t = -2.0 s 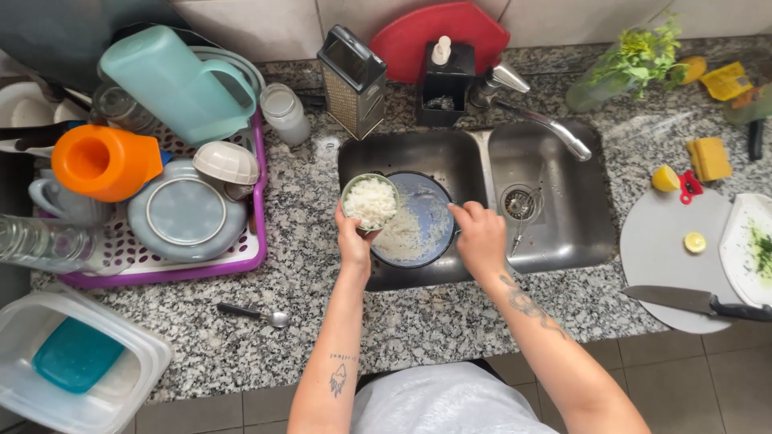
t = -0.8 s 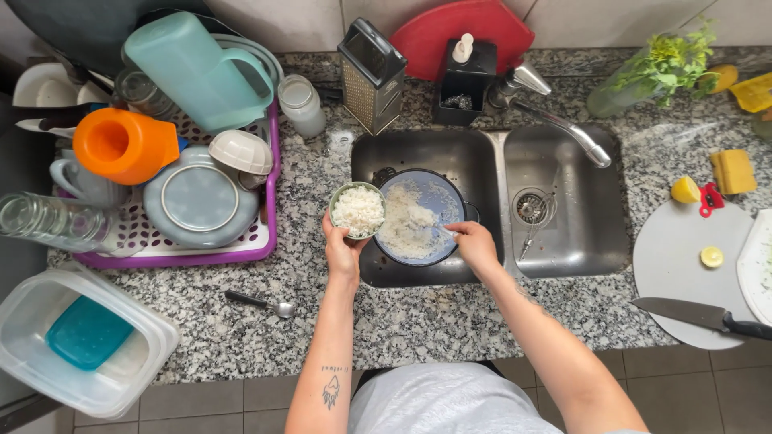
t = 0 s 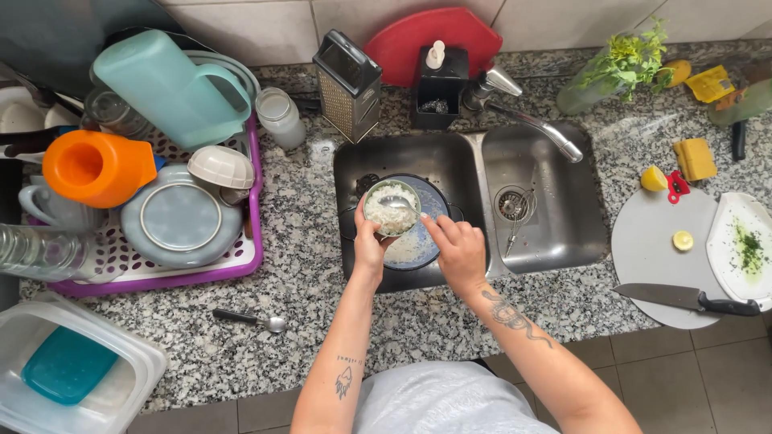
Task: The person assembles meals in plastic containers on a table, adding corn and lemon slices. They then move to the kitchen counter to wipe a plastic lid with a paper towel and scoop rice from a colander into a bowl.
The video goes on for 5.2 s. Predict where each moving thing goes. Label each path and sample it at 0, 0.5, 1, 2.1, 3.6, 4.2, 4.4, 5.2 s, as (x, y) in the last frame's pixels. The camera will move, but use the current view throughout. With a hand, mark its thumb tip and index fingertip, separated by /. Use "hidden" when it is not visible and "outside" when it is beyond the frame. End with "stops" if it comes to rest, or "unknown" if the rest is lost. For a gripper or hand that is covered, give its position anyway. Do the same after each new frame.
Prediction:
small green bowl: (392, 207) (391, 208) (372, 215) outside outside outside outside outside
metal spoon: (409, 211) (409, 220) (435, 220) hidden hidden hidden hidden hidden
left hand: (377, 224)/(366, 197) (375, 224)/(365, 196) (357, 235)/(346, 209) unknown
right hand: (450, 235)/(425, 217) (440, 233)/(425, 223) (461, 236)/(449, 227) outside outside outside outside outside

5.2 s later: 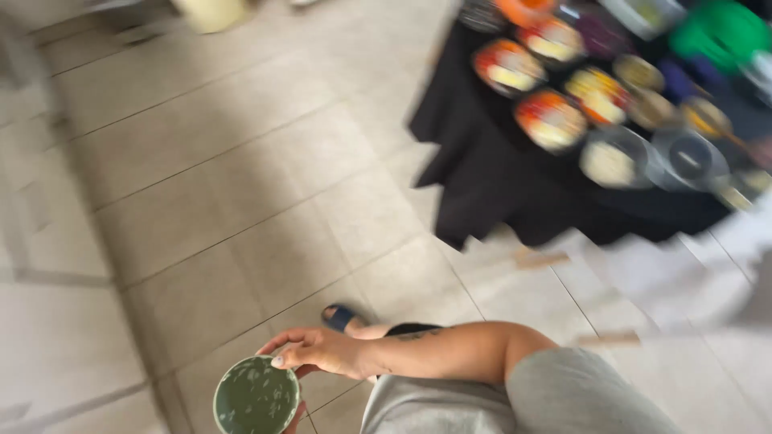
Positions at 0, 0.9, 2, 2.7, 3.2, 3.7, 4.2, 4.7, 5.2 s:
small green bowl: (257, 397) outside outside outside outside outside outside outside outside
left hand: (237, 399)/(256, 361) outside outside outside outside outside outside outside outside
right hand: (276, 359)/(261, 352) outside outside outside outside outside outside outside outside

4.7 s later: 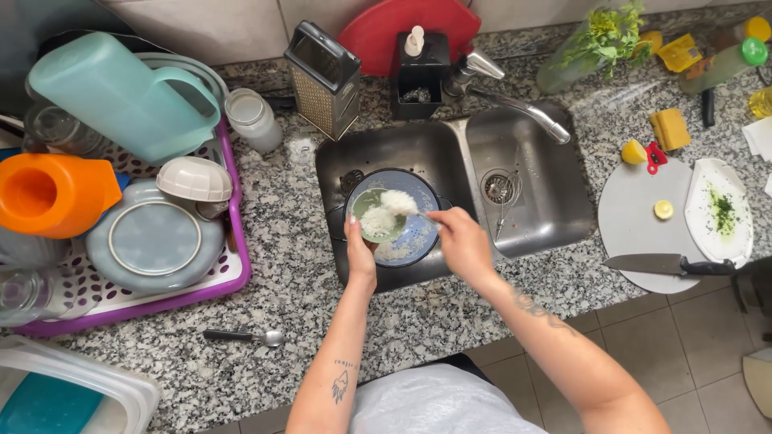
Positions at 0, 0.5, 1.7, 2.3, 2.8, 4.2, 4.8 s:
small green bowl: (379, 215) (340, 204) (320, 226) (356, 223) (346, 219) (363, 225) (353, 224)
metal spoon: (415, 211) (413, 202) (377, 230) (396, 234) (408, 226) (397, 251) (408, 230)
left hand: (350, 220)/(351, 211) (310, 209)/(310, 200) (290, 230)/(293, 219) (328, 225)/(330, 216) (319, 227)/(319, 215) (336, 232)/(338, 220) (326, 230)/(325, 220)
right hand: (441, 227)/(427, 215) (447, 217)/(428, 207) (403, 231)/(391, 227) (412, 231)/(398, 228) (431, 230)/(418, 227) (414, 254)/(402, 249) (426, 240)/(412, 232)

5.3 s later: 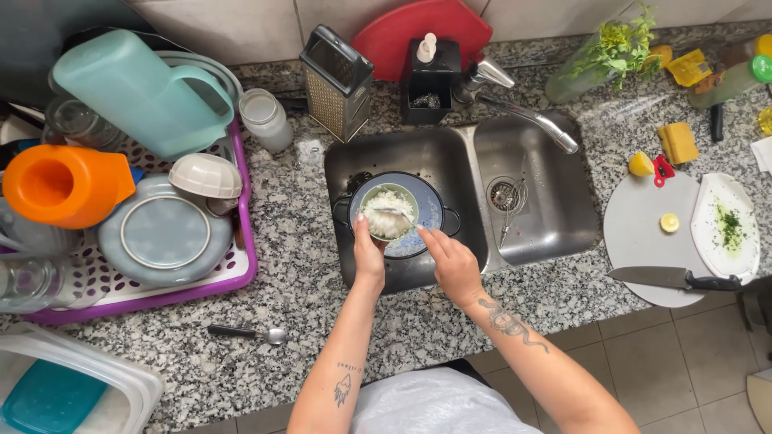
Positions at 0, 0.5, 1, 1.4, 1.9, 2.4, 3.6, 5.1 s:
small green bowl: (388, 211) (348, 214) (333, 226) (337, 229) (361, 208) (353, 210) (351, 206) (359, 206)
metal spoon: (403, 218) (455, 207) (467, 202) (445, 204) (401, 221) (398, 227) (404, 199) (424, 208)
left hand: (359, 216)/(359, 209) (319, 216)/(325, 210) (302, 233)/(308, 224) (307, 228)/(313, 224) (335, 208)/(333, 213) (323, 213)/(321, 208) (324, 207)/(325, 199) (331, 211)/(333, 202)
right hand: (442, 248)/(420, 228) (438, 235)/(455, 239) (447, 240)/(455, 236) (450, 220)/(459, 231) (415, 227)/(407, 224) (411, 236)/(399, 225) (433, 211)/(414, 203) (443, 222)/(432, 209)

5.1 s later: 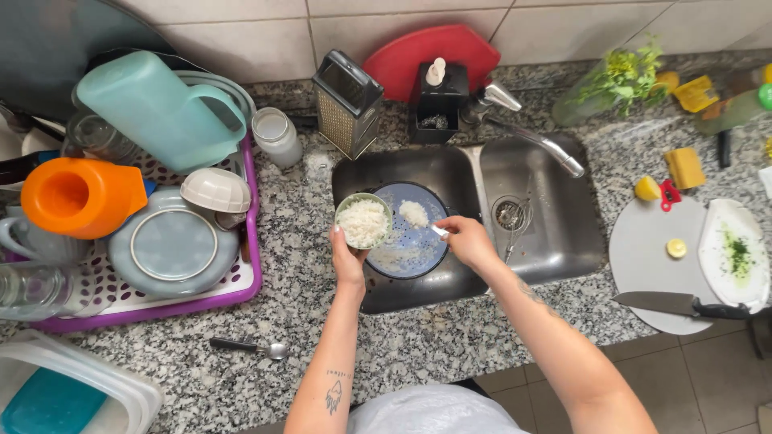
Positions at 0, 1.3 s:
right hand: (447, 239)/(436, 225) (463, 234)/(442, 221)

